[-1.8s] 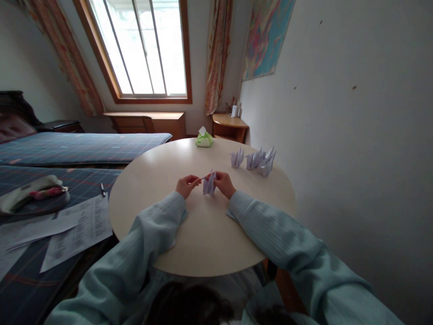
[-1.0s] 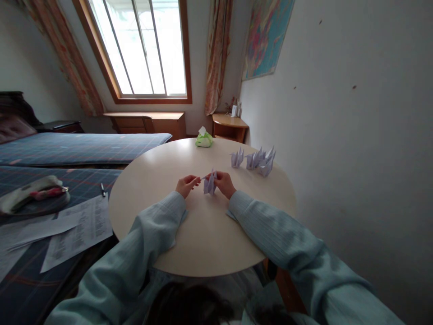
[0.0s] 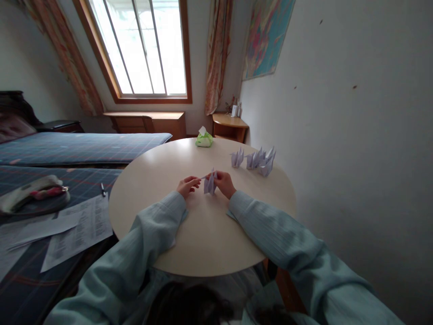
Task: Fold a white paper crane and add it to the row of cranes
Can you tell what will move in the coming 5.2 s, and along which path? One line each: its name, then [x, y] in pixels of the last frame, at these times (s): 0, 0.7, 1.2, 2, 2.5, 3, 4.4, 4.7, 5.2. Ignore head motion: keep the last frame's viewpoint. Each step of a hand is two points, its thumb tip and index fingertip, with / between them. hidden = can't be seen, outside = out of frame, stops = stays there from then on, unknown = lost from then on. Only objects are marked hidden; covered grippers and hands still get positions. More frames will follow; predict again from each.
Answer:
right hand: [209, 178]/[206, 177] [208, 178]/[206, 178] [208, 177]/[206, 178] [205, 180]/[203, 180] [206, 180]/[208, 181] [207, 181]/[208, 181] [214, 169]/[211, 173] [215, 173]/[208, 171] [212, 175]/[208, 174]

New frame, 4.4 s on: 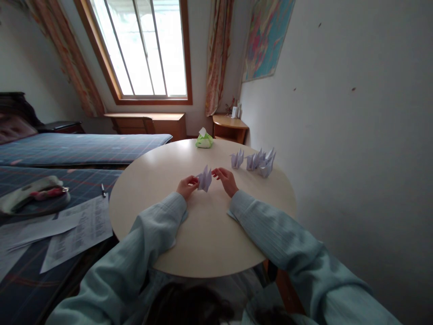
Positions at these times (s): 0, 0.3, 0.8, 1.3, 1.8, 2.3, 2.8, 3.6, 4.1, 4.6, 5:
left hand: [203, 182]/[200, 183] [205, 185]/[202, 185] [203, 185]/[203, 183] [205, 187]/[206, 183] [205, 187]/[204, 184] [202, 182]/[204, 184] [199, 180]/[202, 182] stops
right hand: [215, 170]/[212, 174] [215, 174]/[209, 172] [212, 176]/[209, 175] [214, 177]/[209, 176] [211, 180]/[211, 183] [212, 180]/[210, 181] [213, 181]/[213, 179] [213, 181]/[215, 179] [215, 177]/[214, 176] [210, 176]/[207, 186] [209, 178]/[206, 189]

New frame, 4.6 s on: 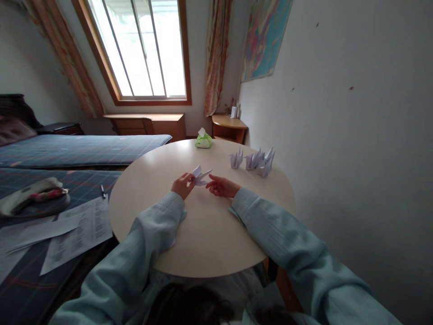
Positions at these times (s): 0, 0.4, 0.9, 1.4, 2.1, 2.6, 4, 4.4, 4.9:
left hand: [193, 181]/[195, 179] [196, 181]/[199, 179] [196, 181]/[200, 179] [202, 183]/[202, 182] [199, 183]/[200, 180] [202, 184]/[202, 181] [201, 183]/[201, 183] [205, 188]/[205, 187] [202, 186]/[202, 185]
right hand: [209, 176]/[207, 186] [209, 179]/[206, 189] [209, 185]/[207, 184] [210, 182]/[208, 180] [208, 184]/[206, 182] stops

